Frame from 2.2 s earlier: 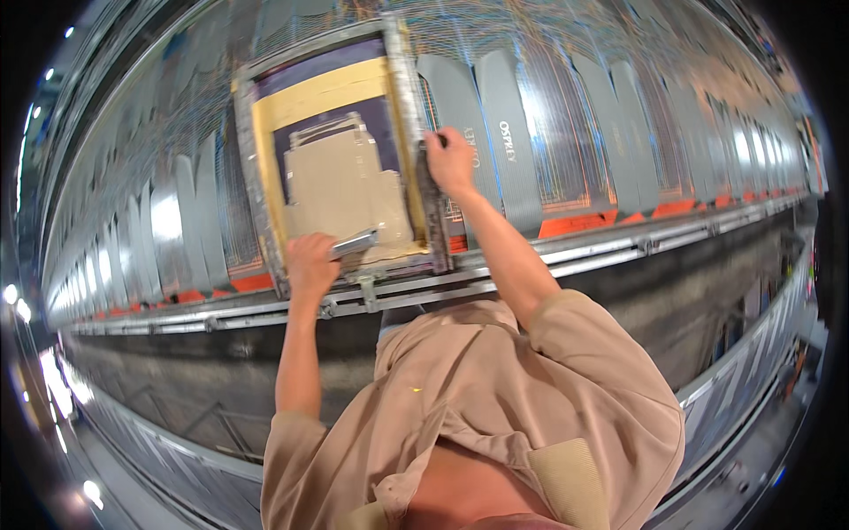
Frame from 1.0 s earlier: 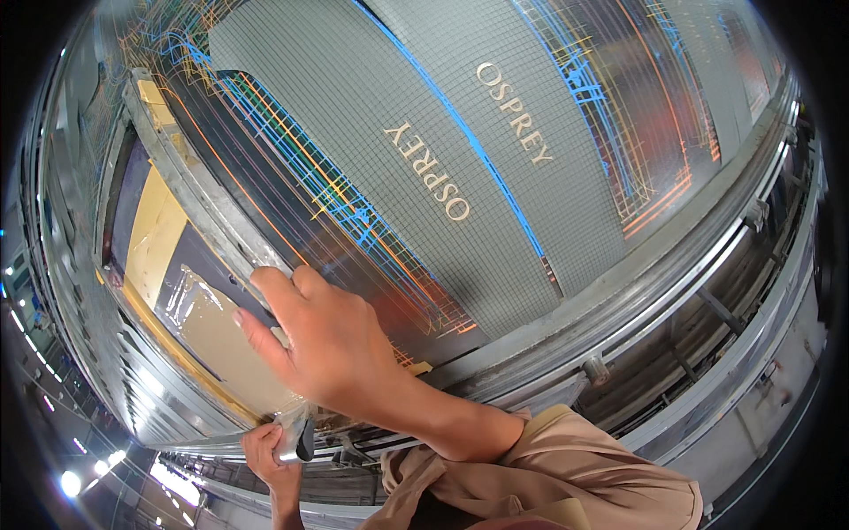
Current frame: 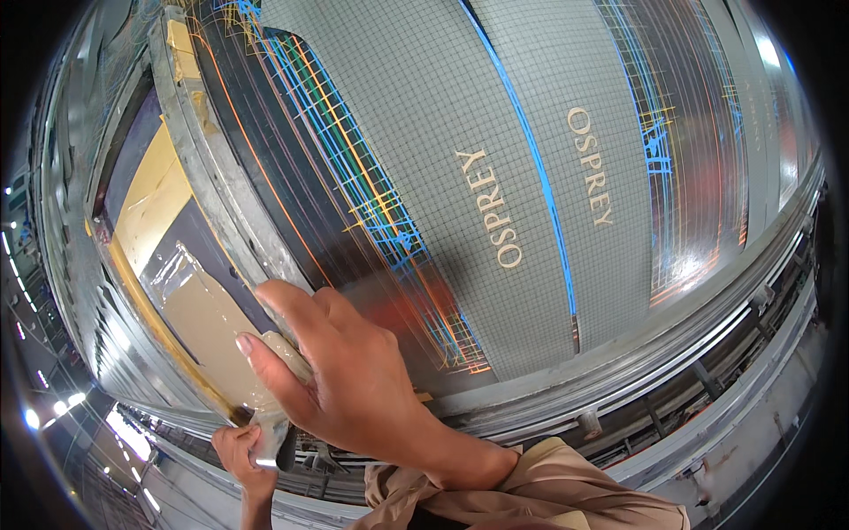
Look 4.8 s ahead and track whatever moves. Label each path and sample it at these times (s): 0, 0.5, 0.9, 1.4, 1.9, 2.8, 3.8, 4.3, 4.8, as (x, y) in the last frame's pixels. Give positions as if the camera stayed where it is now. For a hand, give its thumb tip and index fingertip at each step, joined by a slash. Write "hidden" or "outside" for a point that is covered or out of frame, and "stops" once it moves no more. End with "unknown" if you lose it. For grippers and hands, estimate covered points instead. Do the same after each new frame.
metal-handled squeegee: (269, 444) (263, 444) (266, 424) (281, 378) (191, 245) (217, 278) (288, 367) (201, 239) (291, 396)
left hand: (262, 440)/(255, 434) (259, 437)/(254, 428) (259, 435)/(250, 423) (277, 390)/(266, 381) (192, 268)/(183, 256) (215, 299)/(206, 290) (281, 380)/(268, 372) (201, 263)/(194, 256) (285, 398)/(276, 397)
right hand: (256, 348)/(273, 286) (256, 352)/(271, 292) (268, 325)/(294, 258) (235, 292)/(261, 252) (216, 250)/(213, 228) (249, 282)/(244, 265) (320, 373)/(305, 361) (225, 241)/(224, 221) (320, 419)/(290, 378)

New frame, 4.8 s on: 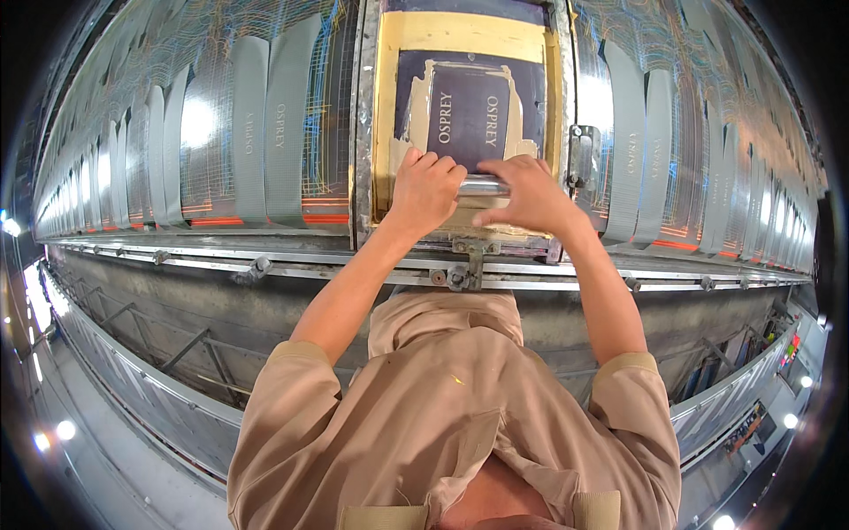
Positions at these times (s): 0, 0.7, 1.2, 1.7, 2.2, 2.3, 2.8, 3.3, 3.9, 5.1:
metal screen-printing frame with yellow tape: (468, 113) (385, 102) (291, 117) (276, 119) (276, 119) (276, 119) (276, 119) (276, 119) (276, 119) (272, 128)
metal-handled squeegee: (472, 185) (379, 182) (277, 227) (278, 111) (285, 87) (286, 115) (283, 118) (287, 72) (282, 179) (283, 192)
left hand: (452, 192)/(453, 184) (361, 186)/(365, 175) (263, 229)/(265, 222) (264, 119)/(263, 111) (274, 100)/(273, 94) (275, 125)/(273, 119) (268, 125)/(269, 116) (274, 84)/(271, 80) (267, 181)/(265, 175) (266, 195)/(268, 185)
right hand: (485, 211)/(490, 168) (513, 99)/(516, 113) (389, 89)/(399, 101) (317, 78)/(340, 66) (306, 94)/(309, 87) (306, 121)/(308, 114) (303, 123)/(302, 111) (305, 80)/(309, 73) (302, 179)/(299, 169) (363, 102)/(385, 92)

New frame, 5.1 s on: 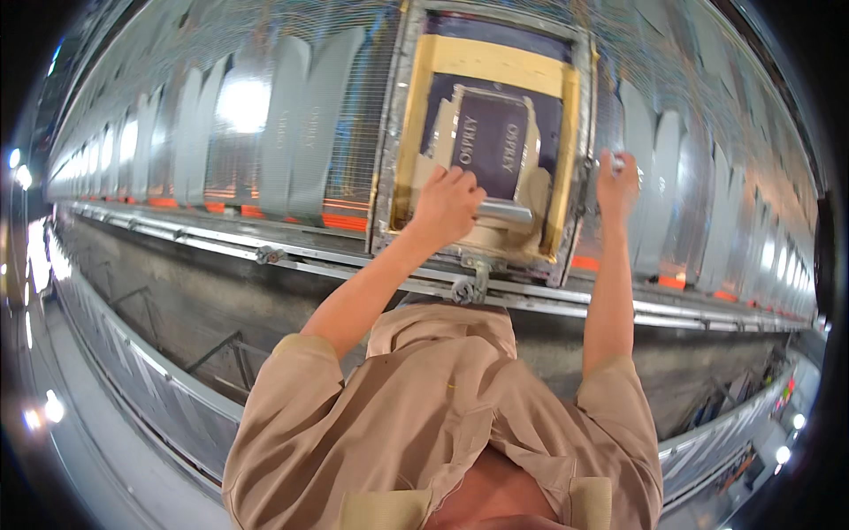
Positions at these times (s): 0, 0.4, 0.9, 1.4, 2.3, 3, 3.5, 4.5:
metal screen-printing frame with yellow tape: (488, 138) (462, 119) (315, 113) stops
metal-handled squeegee: (494, 209) (458, 196) (294, 199) (310, 126) (303, 182) (321, 72) (299, 176) (301, 173)
left hand: (467, 207)/(476, 197) (427, 196)/(438, 188) (279, 203)/(282, 194) (295, 132)/(295, 123) (289, 180)/(292, 171) (310, 84)/(307, 76) (285, 174)/(285, 172) (290, 167)/(287, 164)
right hand: (591, 151)/(605, 148) (584, 133)/(582, 151) (416, 102)/(422, 120) (412, 110)/(427, 121) (320, 186)/(319, 173) (335, 83)/(339, 76) (317, 181)/(315, 170) (315, 178)/(318, 163)

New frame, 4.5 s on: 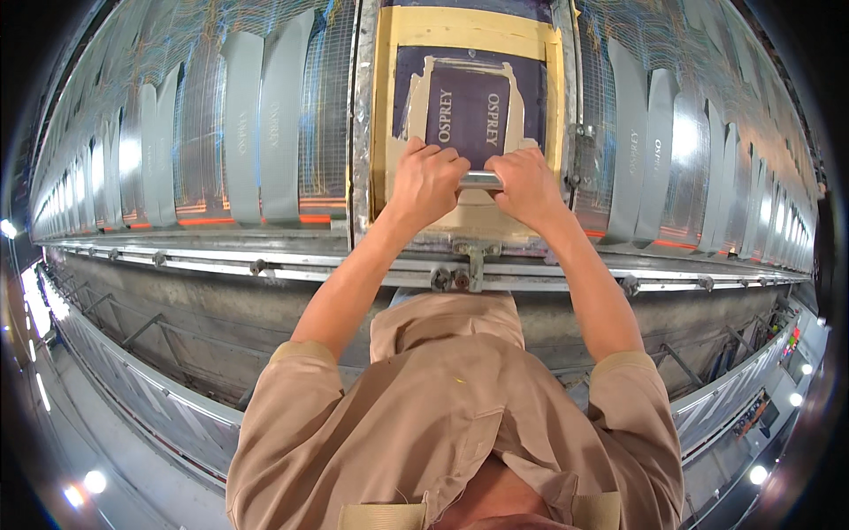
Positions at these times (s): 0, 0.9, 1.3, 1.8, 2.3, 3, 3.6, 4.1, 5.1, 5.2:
metal screen-printing frame with yellow tape: (468, 110) (332, 102) (289, 112) (278, 117) stops
metal-handled squeegee: (474, 180) (316, 181) (274, 222) (269, 106) (278, 86) (274, 80) (273, 148) (273, 103) (270, 186) (269, 181)
left hand: (455, 173)/(456, 169) (300, 187)/(306, 177) (258, 224)/(262, 215) (256, 114)/(256, 103) (269, 105)/(267, 91) (264, 97)/(260, 86) (260, 155)/(258, 144) (263, 121)/(257, 110) (258, 189)/(258, 174) (258, 190)/(257, 175)
right hand: (492, 187)/(493, 170) (455, 89)/(458, 104) (390, 88)/(397, 105) (323, 80)/(349, 64) (293, 101)/(296, 90) (292, 90)/(295, 80) (291, 155)/(290, 142) (290, 114)/(294, 103) (284, 195)/(287, 175) (279, 172)/(290, 143)

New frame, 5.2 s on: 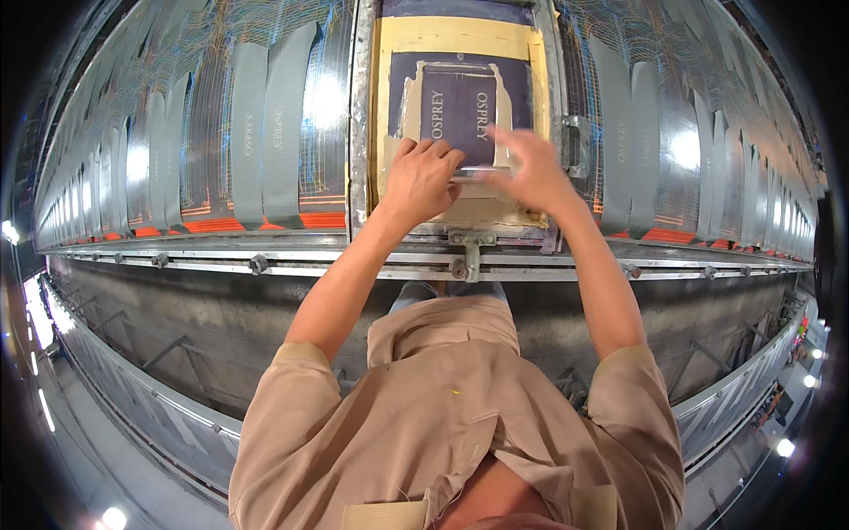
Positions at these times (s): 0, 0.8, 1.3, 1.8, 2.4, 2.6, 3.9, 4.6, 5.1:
metal-handled squeegee: (471, 175) (458, 73) (455, 198) (476, 182) (443, 113) (450, 107) (462, 130) (405, 196) (392, 210)
left hand: (449, 184)/(456, 166) (442, 81)/(447, 73) (431, 216)/(447, 194) (462, 172)/(481, 171) (420, 121)/(429, 111) (426, 116)/(438, 106) (439, 139)/(452, 129) (388, 211)/(402, 185) (381, 220)/(390, 193)
right hand: (496, 167)/(504, 140) (575, 112)/(575, 124) (568, 112)/(566, 124) (567, 109)/(566, 120) (624, 201)/(626, 191) (637, 233)/(637, 225) (651, 259)/(652, 253) (742, 286)/(746, 284) (674, 222)/(684, 225)

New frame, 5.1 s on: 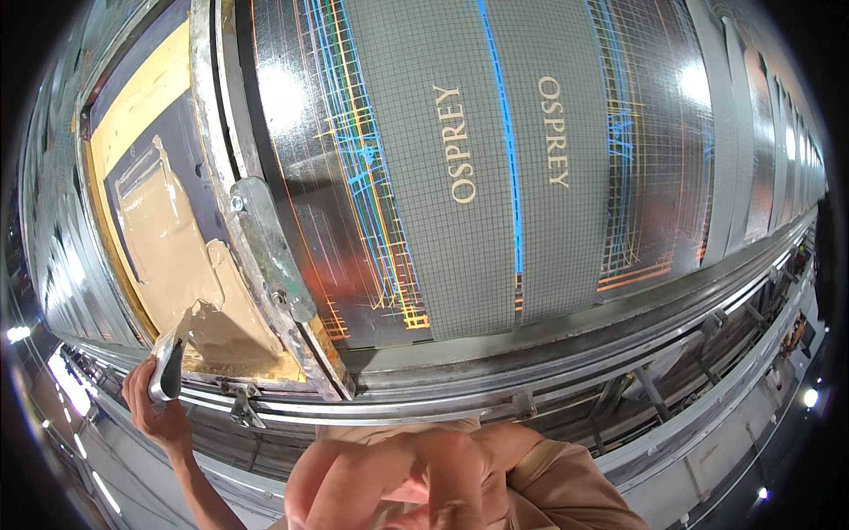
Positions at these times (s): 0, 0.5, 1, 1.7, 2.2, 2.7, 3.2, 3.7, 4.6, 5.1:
metal-handled squeegee: (167, 367) (171, 362) (156, 351) (204, 307) (164, 149) (185, 202) (207, 262) (170, 135) (174, 162) (177, 162)
left hand: (164, 377)/(150, 362) (167, 375)/(152, 358) (160, 365)/(145, 351) (196, 316)/(182, 304) (166, 176)/(155, 165) (183, 223)/(171, 219) (199, 272)/(187, 266) (169, 161)/(158, 150) (170, 190)/(161, 183) (177, 195)/(165, 186)
right hand: outside (362, 443)/(340, 435) (350, 437)/(335, 416) (222, 306)/(213, 297) (185, 155)/(178, 139) (213, 205)/(203, 195) (232, 265)/(223, 256) (192, 143)/(191, 127) (199, 170)/(193, 156) (204, 176)/(194, 164)

